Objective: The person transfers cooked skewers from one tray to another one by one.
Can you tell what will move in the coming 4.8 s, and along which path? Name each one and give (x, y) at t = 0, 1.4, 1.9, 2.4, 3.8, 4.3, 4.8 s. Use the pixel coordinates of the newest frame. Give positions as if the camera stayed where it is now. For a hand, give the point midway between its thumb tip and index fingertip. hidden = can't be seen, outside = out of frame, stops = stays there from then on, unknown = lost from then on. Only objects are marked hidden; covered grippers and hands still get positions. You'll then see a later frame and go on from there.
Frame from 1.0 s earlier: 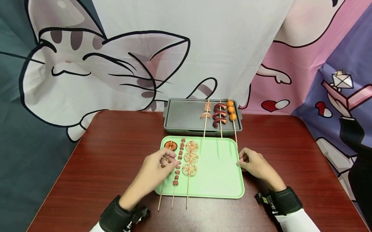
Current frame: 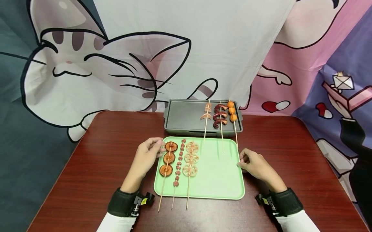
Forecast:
pale shrimp skewer: (206, 117) (206, 117) (206, 117) (205, 117) (203, 137) (206, 155) (207, 163)
left hand: (158, 139) (197, 137) (201, 137) (201, 139) (199, 170) (200, 190) (202, 198)

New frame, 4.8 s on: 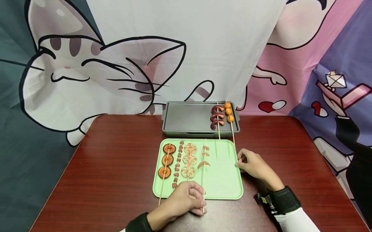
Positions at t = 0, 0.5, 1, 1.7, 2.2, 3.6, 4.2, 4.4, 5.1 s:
left hand: (200, 199) (202, 195) (202, 196) (201, 202) (200, 197) (154, 148) (156, 155) stops

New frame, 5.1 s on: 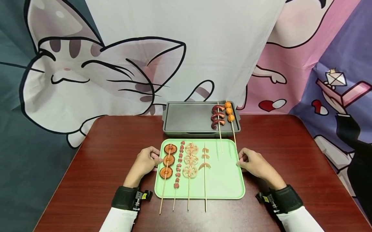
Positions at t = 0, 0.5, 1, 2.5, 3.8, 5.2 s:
dark red octopus tentacle skewer: (219, 122) (219, 122) (219, 122) (219, 122) (219, 122) (217, 131)
right hand: (234, 162) (234, 162) (234, 158) (219, 137) (215, 142) (219, 154)

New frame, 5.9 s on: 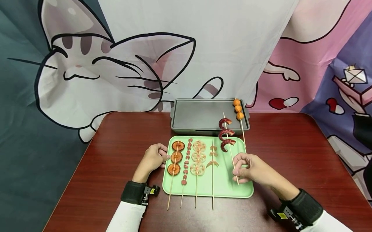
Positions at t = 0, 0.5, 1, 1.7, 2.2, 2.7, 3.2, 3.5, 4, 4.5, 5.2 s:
dark red octopus tentacle skewer: (228, 142) (230, 152) (230, 157) (228, 164) stops
right hand: (228, 170) (229, 182) (230, 188) (229, 193) (226, 193) (226, 183) (233, 164) (237, 154) (239, 153) (243, 136) (237, 135)

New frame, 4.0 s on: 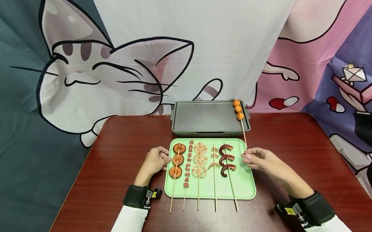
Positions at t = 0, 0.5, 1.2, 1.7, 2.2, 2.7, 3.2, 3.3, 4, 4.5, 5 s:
orange meatball skewer: (241, 117) (241, 117) (240, 117) (240, 117) (239, 117) (238, 117) (241, 117) (242, 118) (251, 125) (251, 135) (252, 146)
right hand: (241, 154) (244, 137) (238, 136) (237, 136) (236, 137) (236, 139) (238, 141) (239, 142) (244, 155) (246, 167) (247, 177)

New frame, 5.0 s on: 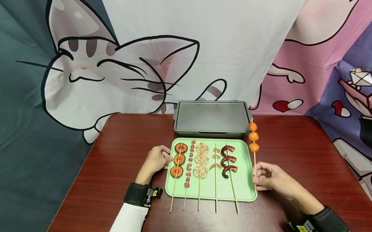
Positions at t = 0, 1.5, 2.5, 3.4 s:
orange meatball skewer: (254, 148) (248, 167) stops
right hand: (249, 179) (250, 199) (251, 199) unknown

